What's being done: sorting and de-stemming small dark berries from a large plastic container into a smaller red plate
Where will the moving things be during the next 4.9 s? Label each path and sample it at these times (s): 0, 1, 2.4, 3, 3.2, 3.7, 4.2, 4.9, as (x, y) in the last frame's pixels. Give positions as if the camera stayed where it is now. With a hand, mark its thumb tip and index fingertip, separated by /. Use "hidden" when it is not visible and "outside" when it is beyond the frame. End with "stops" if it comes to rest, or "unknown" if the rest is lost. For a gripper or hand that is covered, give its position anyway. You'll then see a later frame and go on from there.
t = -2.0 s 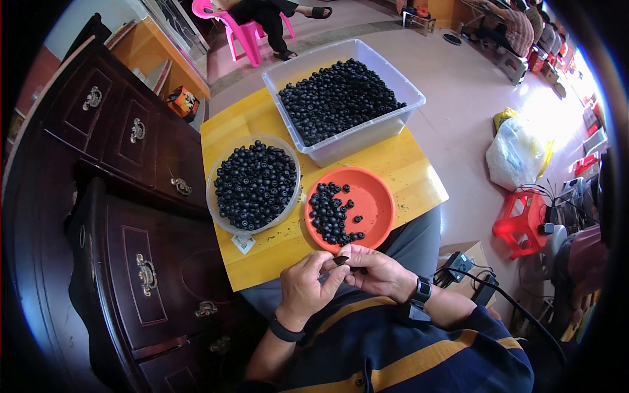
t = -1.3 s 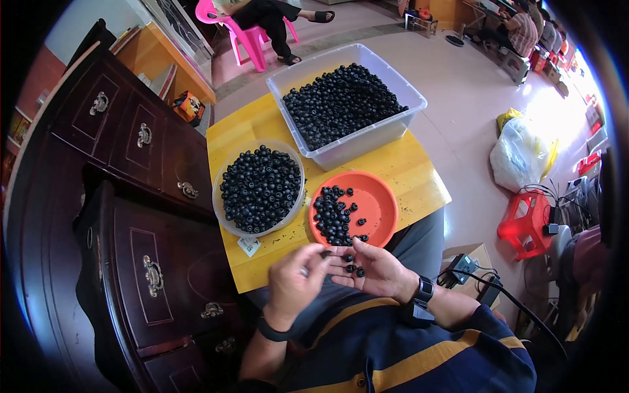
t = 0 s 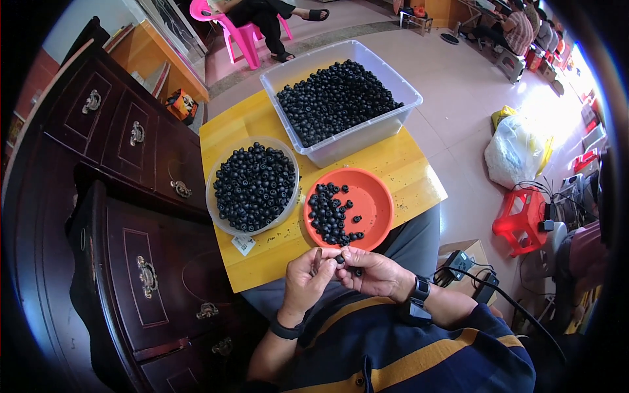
small knife with white handle: (316, 262) (334, 259) (313, 270) (238, 244) (260, 252) (308, 249) (354, 244) (339, 243)
handful of dark berries: (356, 271) (355, 273) (357, 272) (350, 262) (349, 258) hidden hidden hidden
single dark berry: (340, 259) (340, 261) hidden (247, 217) hidden hidden hidden hidden
left hand: (334, 260)/(339, 254) (351, 267)/(337, 256) (339, 262)/(338, 259) (256, 222)/(242, 212) (284, 237)/(274, 226) (347, 256)/(349, 244) (354, 247)/(352, 232) (356, 231)/(355, 220)
right hand: (348, 252)/(342, 255) (348, 254)/(343, 255) (346, 253)/(345, 256) (345, 243)/(330, 246) (345, 233)/(324, 237) (350, 229)/(327, 233) (356, 232)/(348, 236) (367, 222)/(361, 220)

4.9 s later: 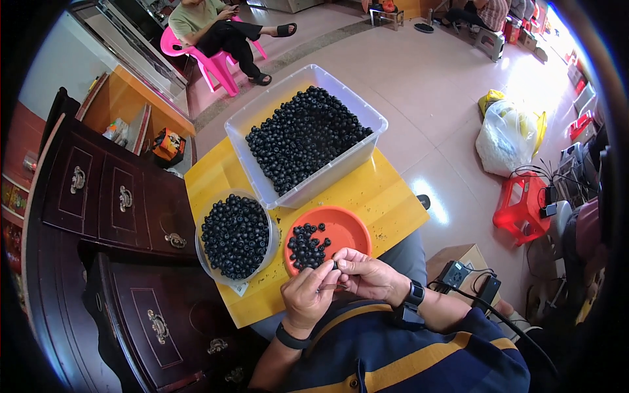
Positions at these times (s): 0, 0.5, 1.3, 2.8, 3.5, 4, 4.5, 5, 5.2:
small knife with white handle: (317, 284) (305, 285) (327, 275) hidden hidden (321, 269) (322, 268) (323, 271) (325, 273)
single dark berry: (335, 264) (325, 272) hidden hidden hidden hidden hidden hidden hidden
left hand: (334, 271)/(330, 262) (334, 281)/(316, 270) (336, 279)/(318, 281) (338, 277)/(332, 268) (328, 277)/(320, 270) (336, 277)/(319, 269) (335, 274)/(319, 271) (335, 275)/(320, 275) (336, 277)/(322, 276)
right hand: (344, 260)/(338, 259) (335, 266)/(329, 265) (336, 267)/(329, 266) (337, 253)/(320, 261) (335, 259)/(331, 262) (333, 261)/(326, 265) (333, 265)/(326, 263) (335, 265)/(331, 265) (335, 264)/(332, 266)

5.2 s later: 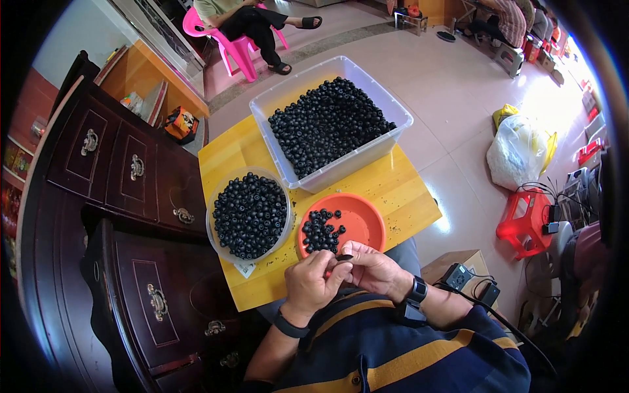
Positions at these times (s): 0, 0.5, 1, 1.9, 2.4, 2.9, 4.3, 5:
small knife with white handle: (339, 258) (295, 269) (331, 274) (336, 273) (337, 273) (335, 275) (281, 262) (280, 264)
single dark berry: (333, 256) (313, 249) hidden hidden hidden hidden hidden hidden
left hand: (350, 263)/(335, 262) (314, 255)/(308, 250) (340, 279)/(329, 268) (344, 279)/(332, 271) (345, 279)/(332, 271) (347, 276)/(336, 271) (297, 260)/(288, 246) (304, 285)/(293, 270)
right hand: (350, 251)/(346, 252) (343, 253)/(337, 255) (340, 230)/(336, 212) (343, 269)/(339, 248) (344, 272)/(346, 260) (344, 255)/(350, 248) (348, 232)/(350, 226) (440, 373)/(451, 339)

